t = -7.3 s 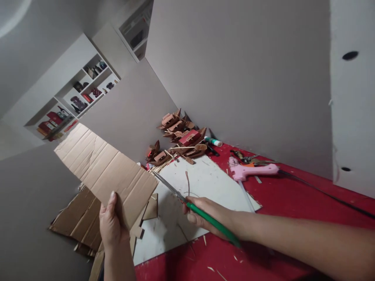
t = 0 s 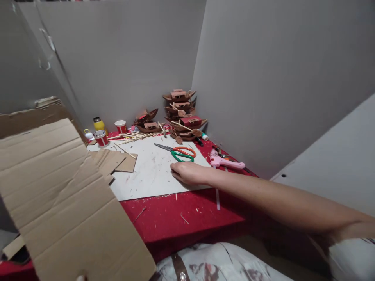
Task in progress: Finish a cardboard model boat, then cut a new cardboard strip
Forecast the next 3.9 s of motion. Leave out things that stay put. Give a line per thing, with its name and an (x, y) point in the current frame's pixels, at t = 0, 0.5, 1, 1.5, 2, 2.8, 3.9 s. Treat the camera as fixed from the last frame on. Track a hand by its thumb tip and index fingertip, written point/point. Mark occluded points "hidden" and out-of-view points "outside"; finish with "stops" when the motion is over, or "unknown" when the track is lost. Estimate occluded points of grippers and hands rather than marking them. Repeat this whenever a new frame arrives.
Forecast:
large cardboard piece: hidden (132, 196) (156, 182) stops
metal ruler: hidden (68, 189) (68, 189) (78, 177) (103, 170) (142, 158) (166, 158)
right hand: (173, 174)/(174, 174) (171, 175)/(175, 178) (171, 178)/(174, 179) (170, 174)/(172, 176) (171, 173)/(171, 174) (177, 181)/(178, 183) (230, 167)/(227, 171)

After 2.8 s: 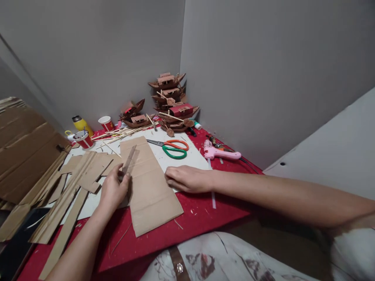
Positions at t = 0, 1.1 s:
metal ruler: (128, 162) (155, 160)
left hand: (128, 173)/(124, 165) (145, 175)/(141, 166)
right hand: (169, 183)/(170, 185) (226, 165)/(223, 168)

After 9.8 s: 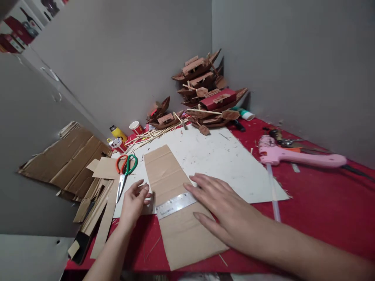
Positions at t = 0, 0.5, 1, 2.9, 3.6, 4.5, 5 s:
large cardboard piece: (177, 203) (187, 194) (181, 167) (198, 192) stops
metal ruler: (178, 204) (176, 191) (210, 131) hidden (196, 182) (192, 193) (193, 195)
narrow cardboard strip: (105, 220) (105, 220) hidden (141, 268) (110, 251) (97, 195) (96, 231)
creased cardboard strip: (97, 207) (97, 207) (97, 207) (97, 207) (97, 207) (97, 207) (132, 234)
left hand: (149, 185)/(144, 180) (161, 180)/(153, 187) (147, 151)/(144, 154) (139, 217)/(130, 199) (120, 211)/(119, 197) (103, 199)/(99, 191) (134, 207)/(134, 197)
right hand: (199, 212)/(184, 188) (195, 200)/(188, 188) (224, 169)/(216, 147) unknown

